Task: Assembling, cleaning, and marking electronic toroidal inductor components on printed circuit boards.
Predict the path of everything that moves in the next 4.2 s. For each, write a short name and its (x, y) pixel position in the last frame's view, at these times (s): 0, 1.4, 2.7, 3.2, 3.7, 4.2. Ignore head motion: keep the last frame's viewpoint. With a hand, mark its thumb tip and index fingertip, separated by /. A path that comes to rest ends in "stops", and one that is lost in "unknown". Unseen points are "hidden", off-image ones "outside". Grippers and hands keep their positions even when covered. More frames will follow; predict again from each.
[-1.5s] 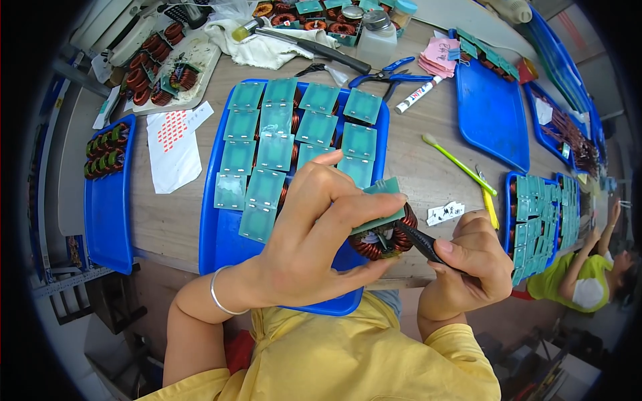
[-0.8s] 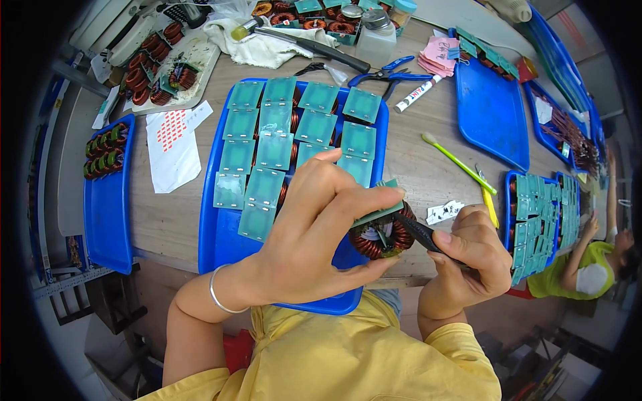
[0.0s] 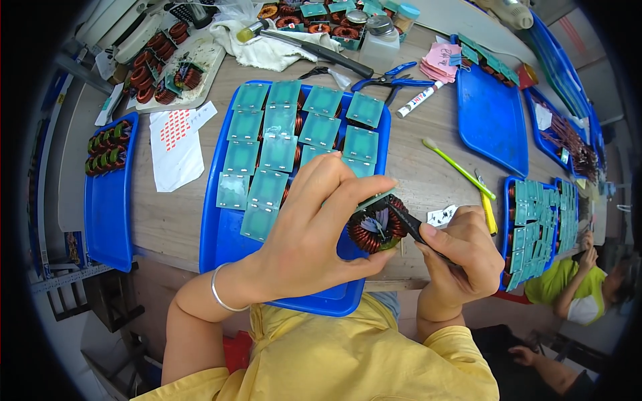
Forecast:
copper toroidal inductor on green circuit board: (378, 223) (385, 217) (95, 192) (92, 187) stops
black pointed tweezers: (415, 230) (455, 160) (469, 230) (457, 243) stops
left hand: (377, 248)/(390, 185) (382, 258)/(398, 173) (102, 198)/(89, 187) (92, 193)/(78, 177) outside outside
right hand: (404, 239)/(425, 230) (392, 258)/(459, 145) (450, 244)/(473, 226) (439, 258)/(461, 241) stops

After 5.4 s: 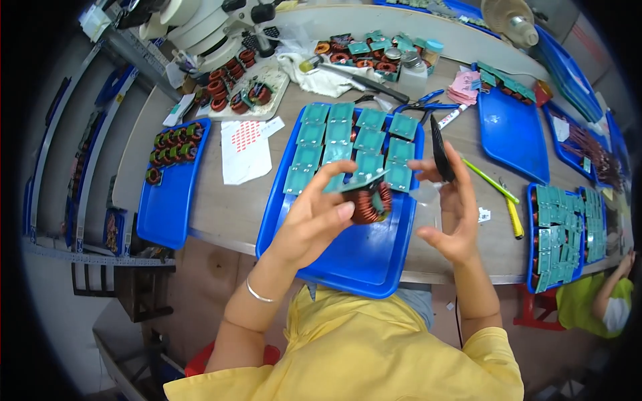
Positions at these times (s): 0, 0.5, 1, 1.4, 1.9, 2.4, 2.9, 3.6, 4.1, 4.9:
copper toroidal inductor on green circuit board: (368, 197) (419, 190) (399, 198) (395, 198) (403, 193) (406, 198) (405, 200) (416, 205) (417, 204) (446, 194)
black pointed tweezers: (441, 152) (473, 154) (458, 171) (454, 172) (456, 155) (463, 158) (465, 160) (484, 173) (481, 172) (528, 163)
left hand: (351, 211)/(352, 167) (394, 179)/(416, 163) (390, 199)/(404, 176) (388, 193)/(398, 176) (401, 234)/(408, 163) (399, 226)/(405, 166) (401, 231)/(405, 172) (401, 237)/(414, 176) (403, 247)/(409, 177) (428, 235)/(443, 156)
right hand: (414, 224)/(445, 142) (419, 220)/(477, 148) (403, 230)/(463, 158) (398, 227)/(453, 161) (409, 216)/(460, 147) (411, 228)/(467, 150) (409, 231)/(469, 150) (410, 240)/(484, 165) (409, 240)/(485, 161) (434, 236)/(534, 160)

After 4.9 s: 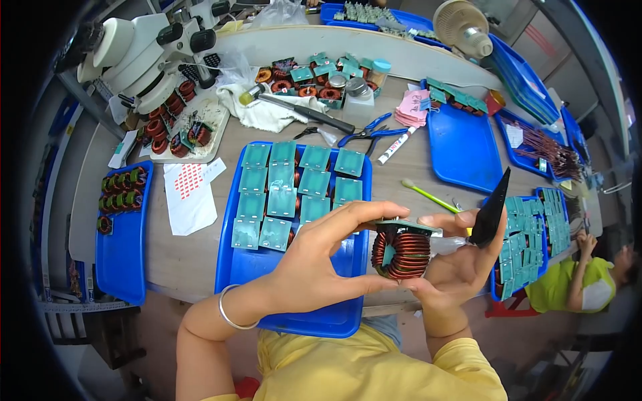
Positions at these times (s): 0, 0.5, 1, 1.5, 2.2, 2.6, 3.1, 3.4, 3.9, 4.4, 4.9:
copper toroidal inductor on green circuit board: (401, 251) (399, 275) (393, 278) (392, 269) (389, 271) (388, 273) (387, 273) (386, 275) (377, 254) (374, 262) (371, 264)
black pointed tweezers: (491, 212) (493, 237) (494, 249) (489, 236) (491, 238) (492, 235) (492, 247) (489, 243) (424, 276) (417, 278) (412, 271)
left hand: (385, 290)/(397, 210) (381, 318)/(399, 233) (374, 316)/(396, 236) (376, 311)/(395, 229) (372, 315)/(391, 224) (371, 315)/(388, 225) (372, 313)/(391, 230) (371, 317)/(390, 232) (374, 284)/(380, 223) (373, 286)/(379, 234) (374, 288)/(380, 237)
right hand: (391, 291)/(496, 205) (383, 320)/(501, 228) (376, 318)/(507, 244) (384, 311)/(503, 225) (380, 323)/(501, 223) (373, 320)/(507, 226) (367, 323)/(499, 236) (372, 335)/(496, 233) (437, 299)/(435, 272) (398, 289)/(423, 279) (397, 282)/(419, 273)

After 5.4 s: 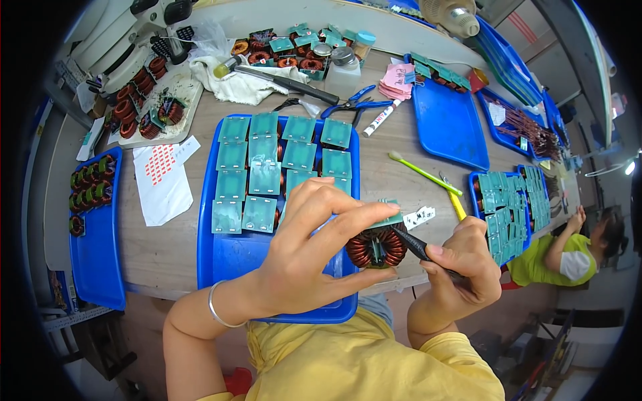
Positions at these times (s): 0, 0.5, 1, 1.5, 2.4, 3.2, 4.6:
copper toroidal inductor on green circuit board: (377, 242) (374, 242) (373, 243) (378, 239) (388, 231) (382, 239) (385, 215)
black pointed tweezers: (418, 248) (415, 246) (412, 242) (410, 238) (457, 183) (464, 187) (501, 168)
right hand: (405, 260)/(431, 249) (402, 256)/(425, 250) (401, 255)/(424, 248) (404, 251)/(425, 248) (380, 272)/(461, 174) (382, 268)/(466, 178) (388, 260)/(505, 157)

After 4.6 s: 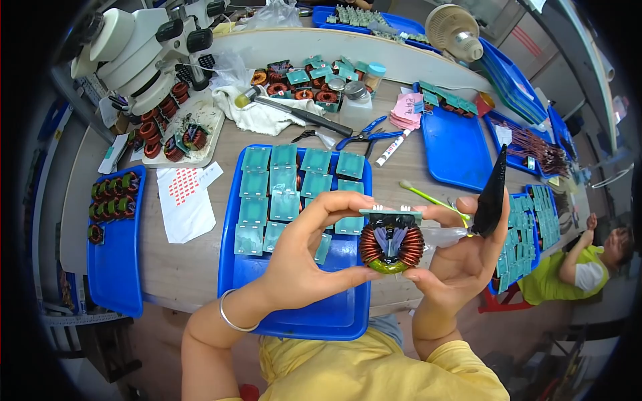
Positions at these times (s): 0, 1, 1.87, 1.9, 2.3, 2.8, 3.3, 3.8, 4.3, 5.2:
copper toroidal inductor on green circuit board: (391, 241) (385, 238) (388, 244) (388, 246) (390, 256) (393, 260) (390, 241) (371, 217) (381, 228) (394, 258)
black pointed tweezers: (492, 196) (464, 192) (463, 205) (465, 206) (471, 213) (474, 216) (469, 193) (496, 234) (469, 268) (453, 218)
left hand: (374, 277)/(371, 203) (374, 275)/(380, 205) (376, 273)/(385, 217) (377, 273)/(385, 218) (380, 292)/(386, 226) (380, 292)/(388, 230) (381, 282)/(380, 207) (373, 252)/(360, 191) (378, 263)/(371, 197) (383, 293)/(391, 225)
right hand: (394, 279)/(498, 185) (379, 273)/(470, 180) (384, 294)/(469, 194) (383, 294)/(470, 195) (390, 292)/(471, 207) (392, 294)/(479, 209) (399, 285)/(475, 181) (500, 229)/(512, 223) (486, 300)/(482, 267) (383, 306)/(456, 216)

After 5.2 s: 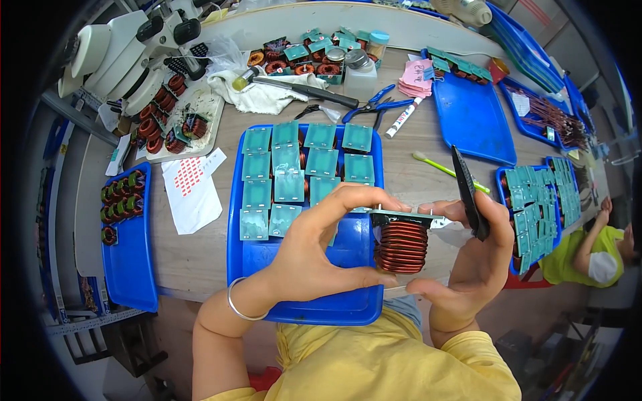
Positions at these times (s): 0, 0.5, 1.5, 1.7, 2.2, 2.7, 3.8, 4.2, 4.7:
copper toroidal inductor on green circuit board: (401, 243) (401, 241) (387, 222) (387, 222) (388, 221) (400, 224) (115, 249) (107, 242) (108, 251)
black pointed tweezers: (468, 195) (458, 183) (439, 160) (440, 159) (437, 160) (433, 156) (458, 226) (455, 228) (449, 235)
left hand: (391, 281)/(397, 204) (392, 277)/(395, 210) (389, 257)/(387, 192) (385, 259)/(384, 193) (390, 256)/(387, 187) (392, 264)/(392, 178) (128, 244)/(113, 233) (116, 236)/(102, 224) (257, 240)/(244, 210)
right hand: (391, 296)/(472, 193) (395, 273)/(463, 183) (396, 250)/(445, 152) (398, 252)/(446, 151) (418, 242)/(443, 153) (403, 239)/(436, 149) (448, 243)/(461, 223) (446, 246)/(459, 226) (438, 252)/(454, 233)

